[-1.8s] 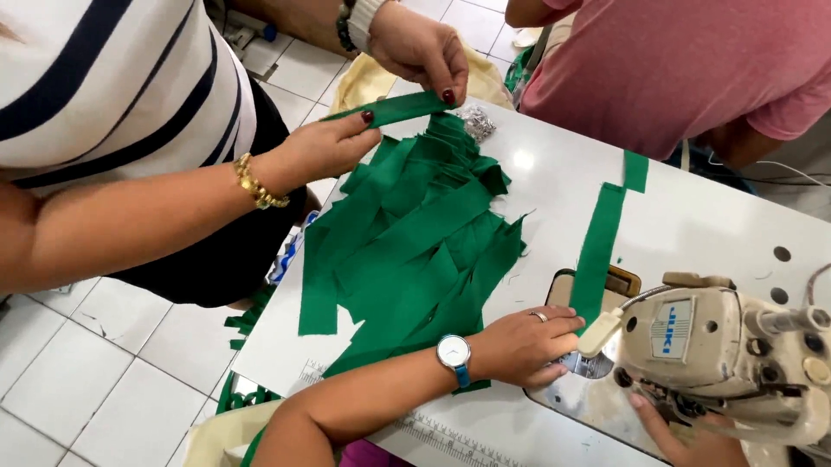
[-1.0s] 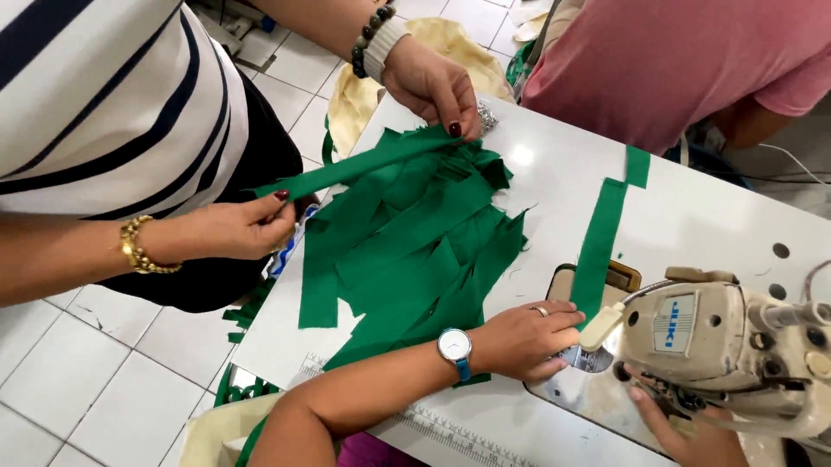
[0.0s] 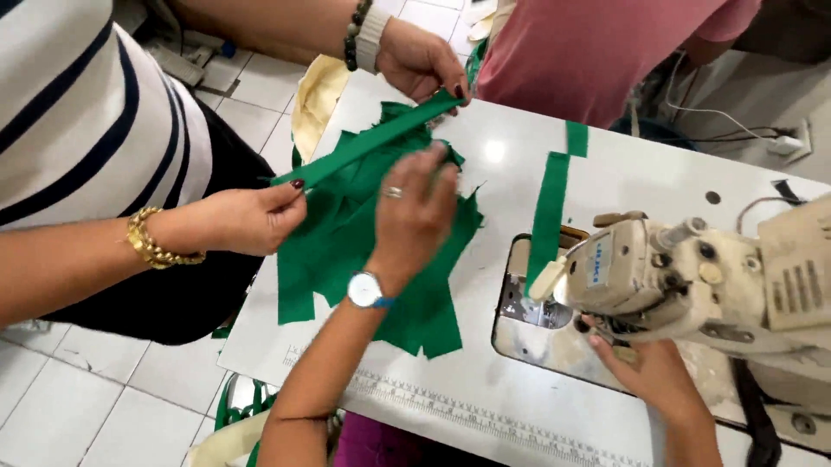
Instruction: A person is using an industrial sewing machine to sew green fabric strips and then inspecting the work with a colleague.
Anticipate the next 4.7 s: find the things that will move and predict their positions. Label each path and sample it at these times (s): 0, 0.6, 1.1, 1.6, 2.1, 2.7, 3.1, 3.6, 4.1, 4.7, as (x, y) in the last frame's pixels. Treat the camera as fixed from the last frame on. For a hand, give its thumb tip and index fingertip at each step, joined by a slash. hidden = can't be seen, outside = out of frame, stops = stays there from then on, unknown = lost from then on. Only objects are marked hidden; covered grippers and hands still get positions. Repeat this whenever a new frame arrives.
green fabric strip: (370, 140) (319, 208) (325, 229) (352, 327) (395, 328) (404, 341) (397, 358) (400, 368) stops
left hand: (452, 181)/(457, 170) (413, 157)/(405, 158) (352, 225)/(344, 222) (329, 273)/(324, 260) (373, 270)/(373, 269) (386, 288)/(387, 279) (385, 308)/(389, 295) (389, 324)/(388, 311) (374, 319)/(388, 311) (374, 321)/(386, 313)
right hand: (594, 341)/(587, 315) (590, 342)/(630, 372) (585, 347)/(574, 322) (486, 406)/(471, 388) (400, 300)/(382, 286) (407, 294)/(395, 288) (406, 312)/(397, 298) (412, 319)/(398, 316) (408, 318)/(397, 298) (409, 308)/(405, 310)

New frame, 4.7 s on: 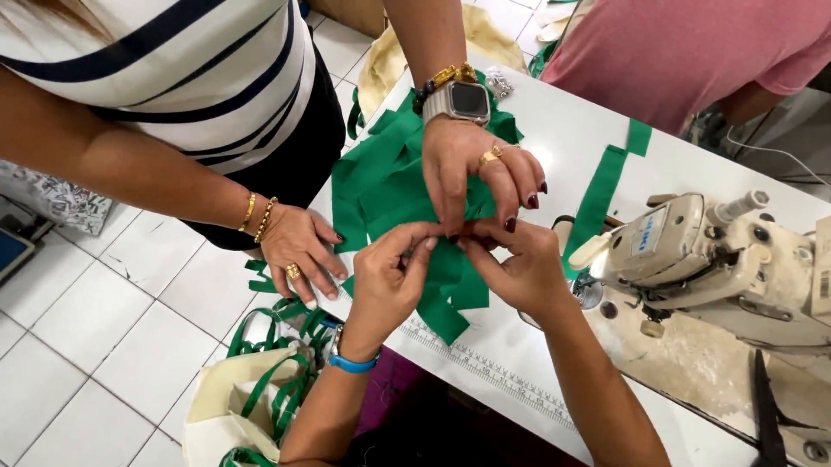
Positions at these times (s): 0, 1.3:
green fabric strip: (441, 285) (440, 267)
left hand: (431, 239)/(443, 233) (427, 240)/(423, 217)
right hand: (463, 236)/(460, 236) (460, 252)/(452, 251)

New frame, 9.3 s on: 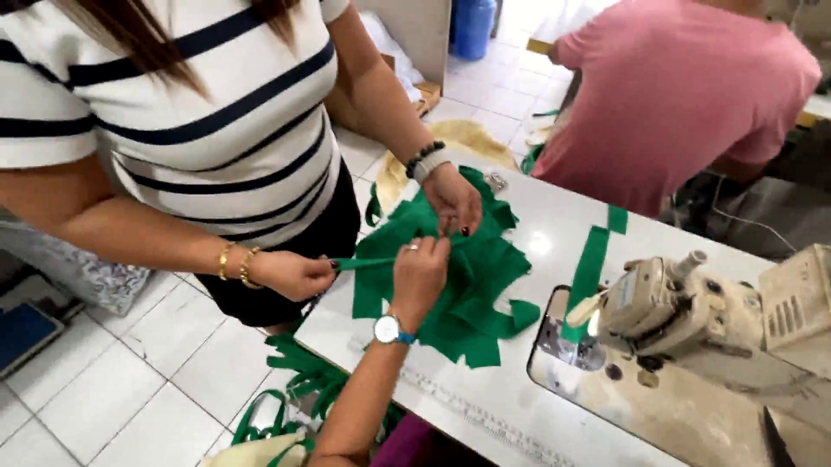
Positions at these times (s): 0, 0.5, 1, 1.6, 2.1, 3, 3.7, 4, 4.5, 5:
green fabric strip: (383, 261) (586, 411) (593, 459) (595, 446) (586, 440) (595, 437) (616, 367) (544, 367) (544, 445) (556, 450)
left hand: (445, 248)/(445, 249) (562, 411)/(551, 416) (599, 463)/(621, 435) (590, 427)/(597, 394) (592, 422)/(612, 415) (606, 415)/(618, 409) (615, 347)/(628, 346) (524, 321)/(527, 317) (539, 443)/(534, 442) (566, 464)/(572, 434)

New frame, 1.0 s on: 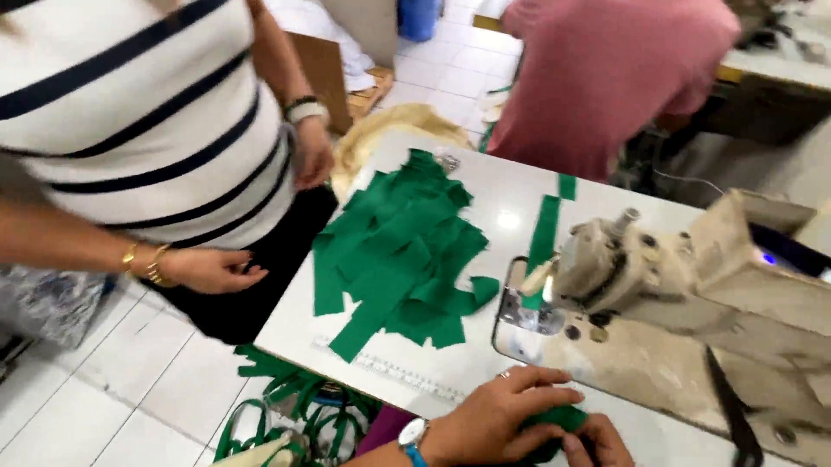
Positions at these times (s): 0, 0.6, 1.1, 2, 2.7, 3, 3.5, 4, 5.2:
green fabric strip: (558, 420) (557, 408) (547, 404) (555, 400) (567, 330) (503, 340) (512, 414) (524, 417) (509, 422)
left hand: (559, 424)/(578, 394) (550, 391)/(555, 358) (552, 386)/(569, 376) (563, 377)/(573, 370) (565, 311)/(576, 309) (475, 298)/(478, 294) (506, 414)/(502, 413) (532, 430)/(535, 400) (498, 391)/(497, 382)
right hand: (566, 438)/(566, 441) (581, 409)/(580, 409) (571, 398)/(573, 381) (582, 378)/(581, 371) (569, 329)/(588, 301) (530, 389)/(526, 378) (539, 430)/(541, 410) (562, 408)/(570, 364) (534, 398)/(536, 391)

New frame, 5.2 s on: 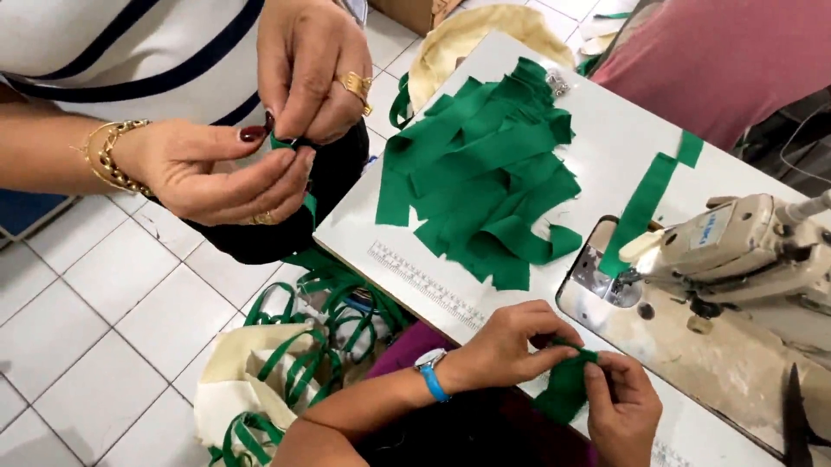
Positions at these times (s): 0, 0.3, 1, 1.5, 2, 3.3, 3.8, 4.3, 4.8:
green fabric strip: (567, 383) (576, 382) (556, 367) (572, 316) (560, 315) (560, 315) (541, 310) (534, 314) (531, 331)
left hand: (576, 353)/(577, 344) (573, 350)/(576, 342) (578, 329)/(579, 316) (552, 320)/(557, 328) (540, 338)/(537, 345) (543, 339)/(545, 340) (524, 327)/(521, 329) (526, 318)/(526, 308) (534, 321)/(534, 309)
right hand: (593, 366)/(596, 360) (594, 368)/(598, 361) (588, 327)/(591, 318) (584, 348)/(601, 326) (562, 331)/(570, 332) (569, 326)/(577, 338) (546, 312)/(557, 321) (548, 315)/(556, 310) (550, 323)/(551, 316)

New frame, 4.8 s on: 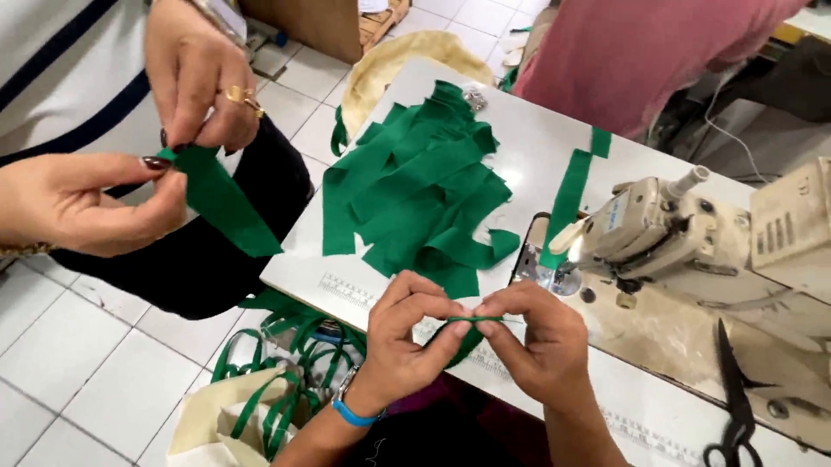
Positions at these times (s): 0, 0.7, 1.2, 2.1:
green fabric strip: (467, 331) (475, 333) (481, 331) (512, 349)
left hand: (467, 322)/(466, 311) (465, 294)/(468, 290) (448, 305)/(465, 303) (481, 323)/(499, 304)
right hand: (484, 321)/(483, 314) (481, 327)/(484, 294) (510, 319)/(508, 293) (525, 339)/(530, 312)

